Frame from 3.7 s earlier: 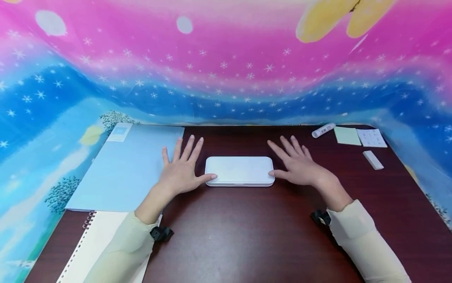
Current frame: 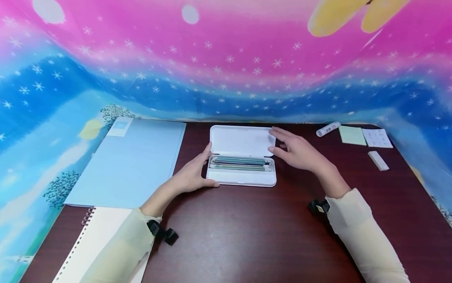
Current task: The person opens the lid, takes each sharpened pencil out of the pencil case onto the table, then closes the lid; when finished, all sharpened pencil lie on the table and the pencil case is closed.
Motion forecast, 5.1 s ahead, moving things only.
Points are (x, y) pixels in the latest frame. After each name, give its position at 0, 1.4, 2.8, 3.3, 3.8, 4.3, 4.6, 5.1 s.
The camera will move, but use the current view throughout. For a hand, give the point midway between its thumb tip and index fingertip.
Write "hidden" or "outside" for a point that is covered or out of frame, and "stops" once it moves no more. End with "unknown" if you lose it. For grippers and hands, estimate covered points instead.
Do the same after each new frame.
dark blue pencil: hidden hidden hidden (242, 163) (243, 162) (248, 155) (275, 150) (301, 149)
right hand: (265, 140) (263, 149) (252, 168) (255, 164) (255, 167) (271, 153) (292, 148) (317, 152)

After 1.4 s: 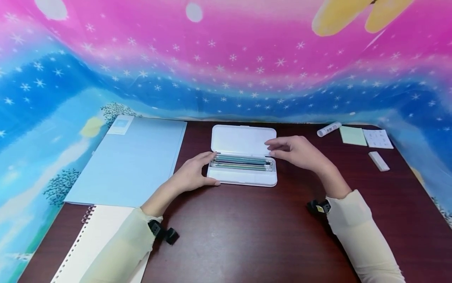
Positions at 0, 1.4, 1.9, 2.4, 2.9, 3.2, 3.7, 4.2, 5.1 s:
dark blue pencil: hidden hidden (247, 162) (247, 161) (253, 153) (281, 148) (305, 148) (312, 155) (309, 155)
right hand: (264, 148) (253, 168) (256, 163) (256, 167) (272, 153) (294, 148) (318, 152) (325, 157) (320, 157)

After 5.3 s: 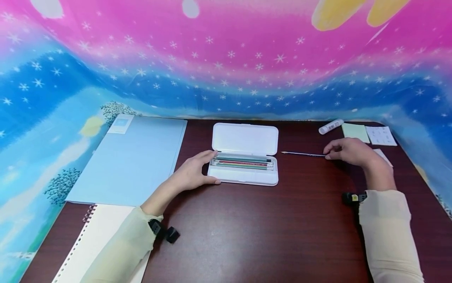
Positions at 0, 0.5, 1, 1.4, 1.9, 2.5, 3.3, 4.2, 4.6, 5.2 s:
teal pencil: hidden hidden hidden hidden (243, 161) (246, 160) (279, 143) (305, 144) (309, 149) (309, 153)
right hand: (320, 154) (305, 142) (270, 157) (259, 167) (257, 169) (267, 162) (299, 144) (321, 146) (325, 151) (325, 152)

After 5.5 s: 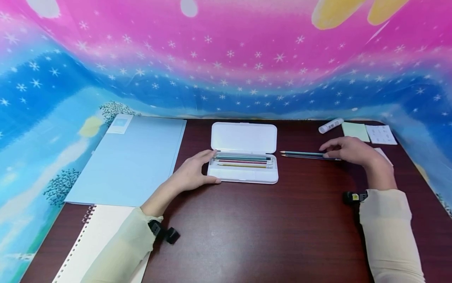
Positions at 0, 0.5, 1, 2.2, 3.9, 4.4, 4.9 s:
red pencil: (243, 162) (243, 162) (243, 162) (242, 163) (283, 148) (310, 151) (310, 159)
right hand: (317, 153) (315, 156) (295, 145) (253, 165) (297, 148) (324, 152) (322, 159)

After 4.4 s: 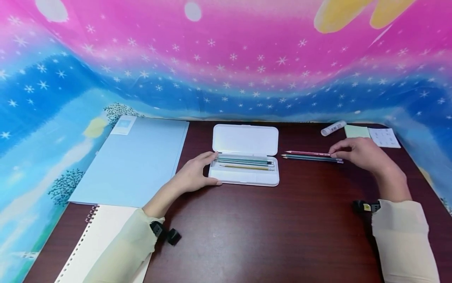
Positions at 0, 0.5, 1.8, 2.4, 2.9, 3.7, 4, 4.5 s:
red pencil: (312, 153) (312, 161) (318, 164) stops
yellow pencil: (246, 167) (246, 167) (246, 167) (246, 167) (246, 167) (244, 167) (250, 165) (257, 161)
right hand: (326, 154) (324, 161) (304, 156) (261, 162) (257, 168) (257, 169) (260, 165) (269, 160)

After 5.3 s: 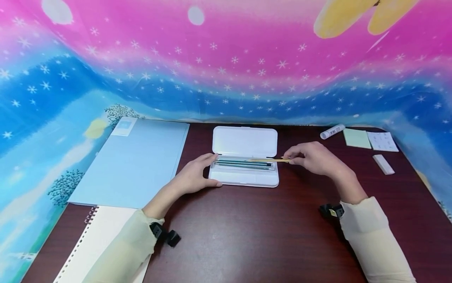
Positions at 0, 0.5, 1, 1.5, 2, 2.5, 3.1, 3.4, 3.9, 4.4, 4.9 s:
yellow pencil: (273, 160) (278, 162) (292, 162) (308, 163) (309, 164) (309, 165) (318, 166) (325, 167) (325, 167) (325, 167) hidden
light green pencil: (244, 167) (244, 167) (244, 167) (244, 167) (244, 167) (244, 167) (244, 167) (244, 167) (241, 169) (244, 168) (260, 167)
right hand: (284, 160) (290, 161) (303, 162) (319, 163) (322, 165) (320, 164) (279, 159) (260, 167) (257, 170) (259, 169) (278, 165)

